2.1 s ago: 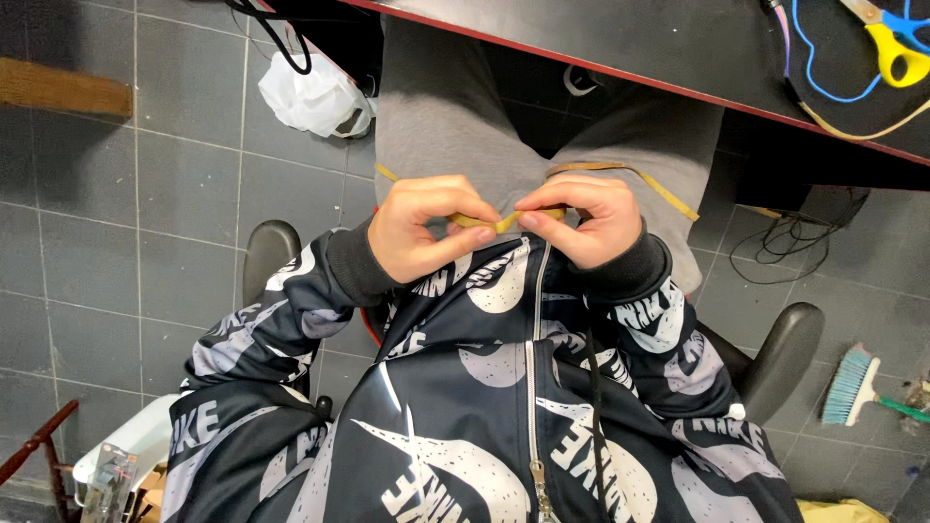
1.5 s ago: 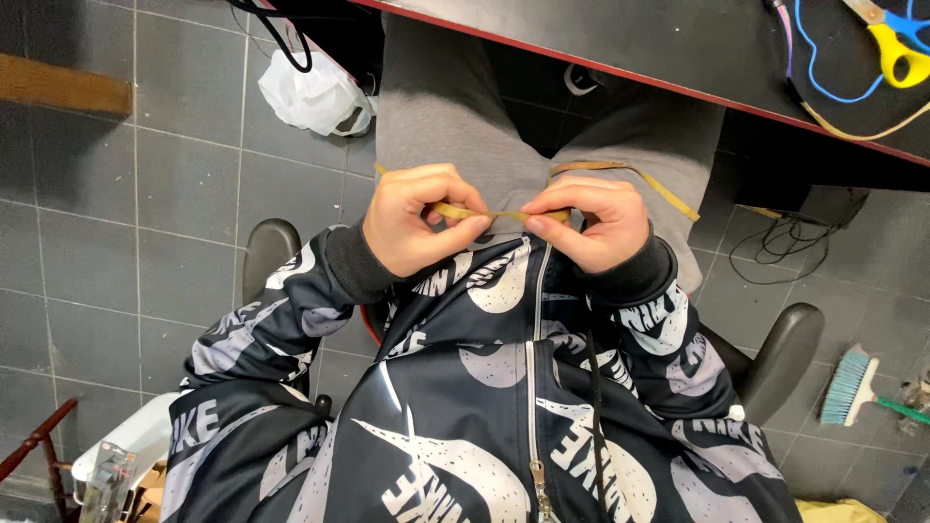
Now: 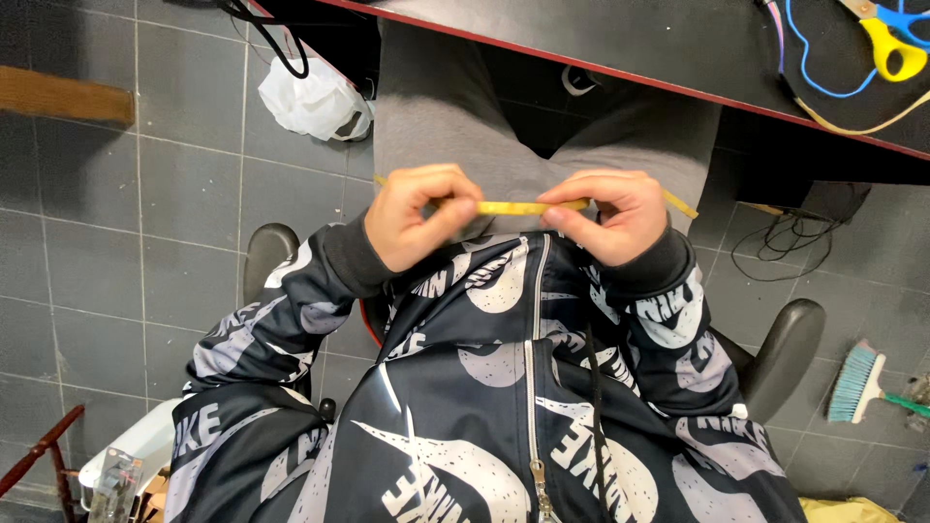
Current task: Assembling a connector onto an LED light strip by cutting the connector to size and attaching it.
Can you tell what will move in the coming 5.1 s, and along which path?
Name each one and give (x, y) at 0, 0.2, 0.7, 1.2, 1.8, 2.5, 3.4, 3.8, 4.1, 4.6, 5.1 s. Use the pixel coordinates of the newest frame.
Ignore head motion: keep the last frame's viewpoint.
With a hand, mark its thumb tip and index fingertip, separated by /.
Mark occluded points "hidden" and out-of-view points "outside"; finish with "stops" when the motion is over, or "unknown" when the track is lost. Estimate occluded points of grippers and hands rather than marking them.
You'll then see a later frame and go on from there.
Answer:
yellow LED strip piece: (511, 208) (507, 222) (504, 222) (511, 208) (508, 220) (510, 197) (566, 195) stops
left hand: (478, 201)/(485, 211) (490, 207)/(497, 216) (493, 230)/(497, 224) (465, 199)/(469, 196) (494, 214)/(511, 217) (452, 177)/(445, 178) (551, 139)/(540, 151) outside outside outside (891, 183)/outside
right hand: (542, 209)/(540, 206) (521, 218)/(520, 219) (513, 216)/(512, 218) (545, 208)/(547, 208) (523, 215)/(520, 217) (547, 205)/(541, 194) outside outside outside outside (799, 136)/(826, 131)

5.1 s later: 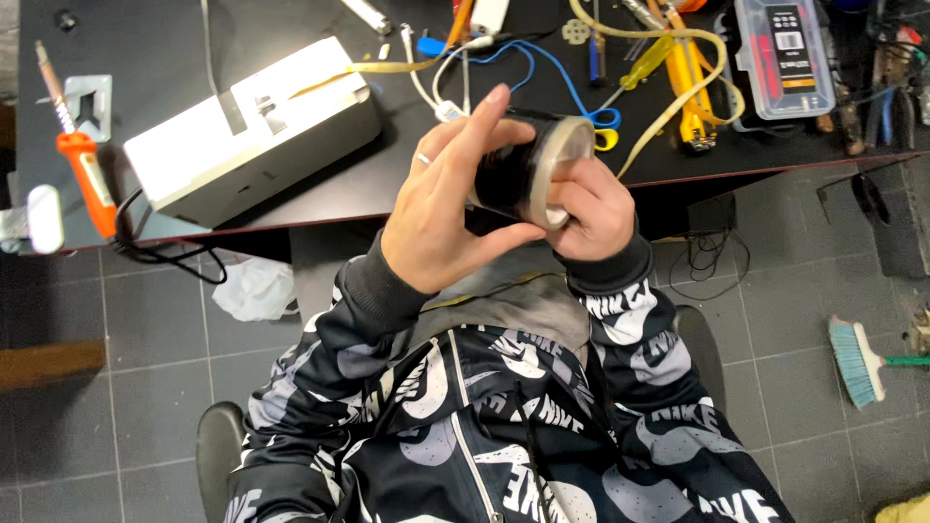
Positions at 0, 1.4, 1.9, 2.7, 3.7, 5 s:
roll of black-printed clear tape: (533, 170) (460, 225) (461, 255) (484, 239) (442, 262) (444, 263)
left hand: (551, 230)/(494, 101) (459, 270)/(435, 227) (475, 309)/(428, 223) (471, 326)/(494, 317) (474, 308)/(428, 246) (471, 315)/(450, 312)
right hand: (524, 215)/(548, 204) (494, 259)/(498, 254) (502, 327)/(489, 279) (497, 294)/(494, 271) (469, 290)/(461, 286) (463, 310)/(468, 308)

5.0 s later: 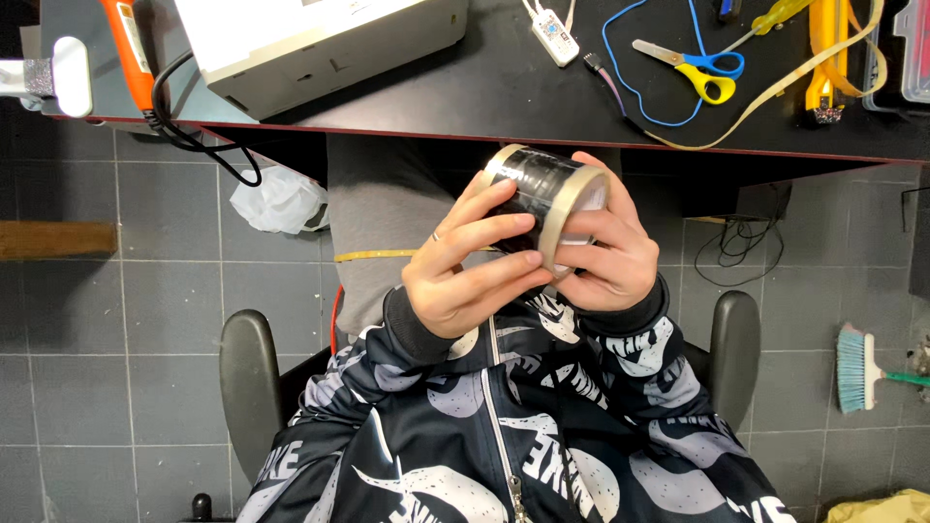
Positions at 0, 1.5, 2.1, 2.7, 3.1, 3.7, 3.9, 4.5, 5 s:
roll of black-printed clear tape: (543, 203) (558, 287) (590, 238) (588, 235) (588, 236) (586, 238) (584, 237) (578, 236) (577, 237)
left hand: (554, 267)/(538, 261) (531, 334)/(560, 265) (600, 311)/(560, 256) (588, 296)/(578, 294) (584, 297)/(582, 297) (586, 302)/(555, 302) (584, 300)/(564, 299) (580, 293)/(560, 278) (577, 300)/(565, 277)
right hand: (539, 260)/(541, 258) (620, 277)/(596, 255) (657, 254)/(567, 176) (651, 258)/(569, 186) (647, 260)/(566, 188) (645, 260)/(571, 186) (644, 261)/(572, 186) (638, 258)/(572, 182) (635, 258)/(572, 185)

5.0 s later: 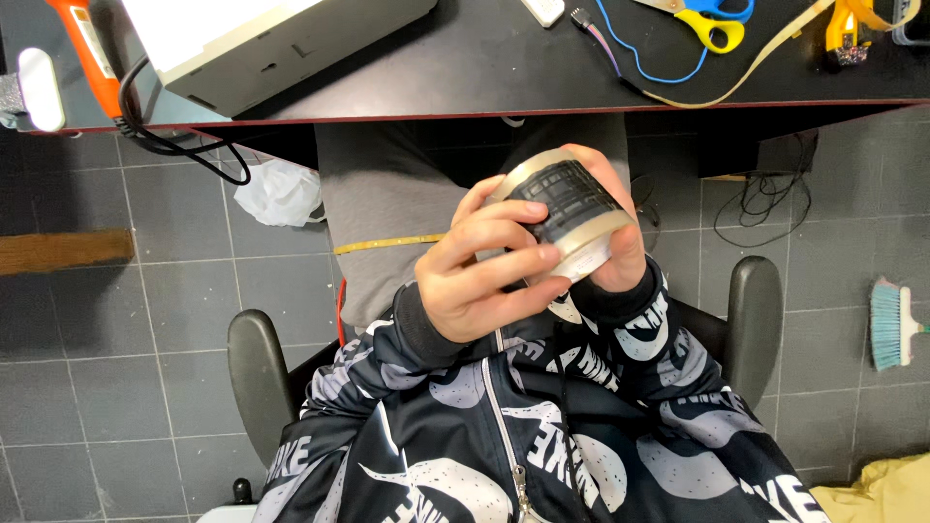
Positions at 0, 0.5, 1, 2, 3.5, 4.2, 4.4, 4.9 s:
roll of black-printed clear tape: (564, 214) (561, 213) (549, 220) (555, 230) (544, 243) (544, 235) (547, 232) (549, 229)
left hand: (567, 282)/(549, 260) (566, 281)/(543, 267) (537, 282)/(537, 249) (517, 262)/(536, 259) (509, 251)/(521, 256) (510, 253)/(525, 241) (509, 250)/(525, 246) (516, 243)/(504, 259)
right hand: (628, 232)/(561, 156) (630, 231)/(560, 157) (603, 208)/(533, 168) (603, 204)/(524, 185) (578, 214)/(510, 199) (581, 202)/(510, 197) (584, 199)/(516, 192) (581, 196)/(521, 190)

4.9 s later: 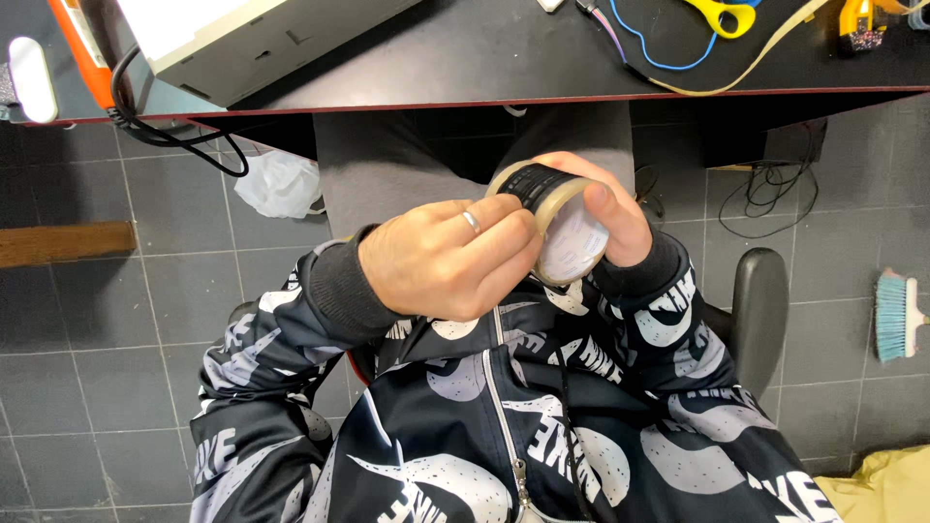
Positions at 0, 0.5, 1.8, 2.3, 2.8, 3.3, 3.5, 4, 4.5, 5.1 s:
roll of black-printed clear tape: (552, 221) (555, 210) (520, 212) (525, 209) (546, 197) (495, 217) (486, 214) (473, 217) (474, 216) (473, 223)
left hand: (519, 235)/(507, 251) (518, 227)/(528, 221) (501, 167)/(499, 170) (488, 203)/(478, 165) (412, 154)/(436, 129) (441, 76)/(446, 101) (461, 84)/(461, 108) (474, 87)/(470, 82) (423, 64)/(443, 56) (474, 189)/(478, 169)
right hand: (586, 187)/(524, 181) (601, 161)/(519, 159) (541, 312)/(544, 230) (530, 252)/(568, 240) (512, 203)/(560, 205) (495, 214)/(509, 209) (490, 212)/(496, 201) (480, 213)/(479, 199) (471, 207)/(479, 197) (481, 204)/(473, 192)

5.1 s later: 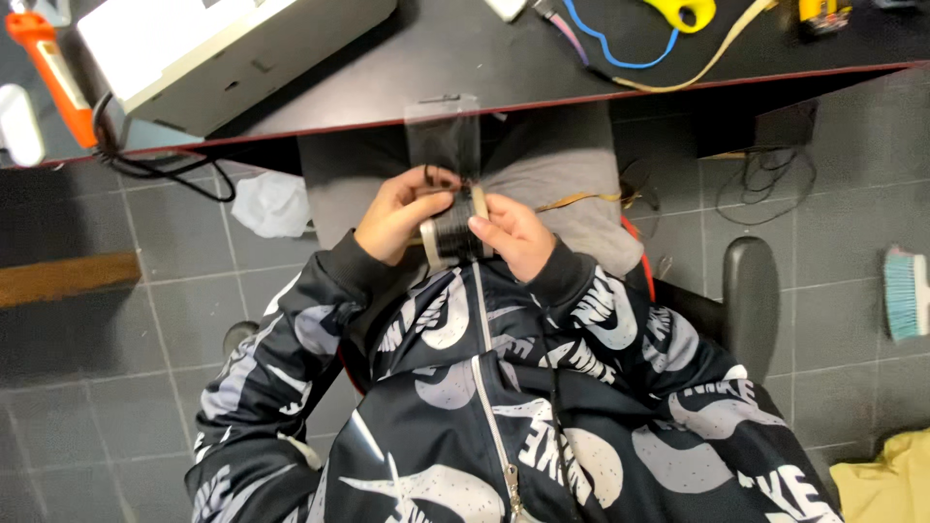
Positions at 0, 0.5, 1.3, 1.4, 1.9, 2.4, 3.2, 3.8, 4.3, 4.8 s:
roll of black-printed clear tape: (455, 232) (453, 230) (454, 235) (455, 236) (457, 237) (453, 238) (451, 239) (451, 244) (451, 248) (456, 259)
blue and yellow scissors: (680, 10) outside outside (717, 53) (544, 179) (512, 170) (552, 177) (571, 63) (504, 189) (481, 181)
left hand: (453, 198)/(456, 178) (449, 191)/(459, 191) (448, 193)/(439, 203) (448, 194)/(437, 206) (451, 195)/(450, 200) (451, 193)/(448, 201) (450, 189)/(446, 202) (446, 191)/(429, 203) (448, 193)/(433, 207) (459, 211)/(456, 215)
right hand: (462, 213)/(453, 201) (691, 9)/outside (753, 25)/outside (729, 100)/(711, 46) (564, 180)/(555, 186) (525, 181)/(531, 182) (566, 192)/(569, 159) (576, 103)/(590, 66) (525, 199)/(532, 183) (497, 192)/(514, 183)

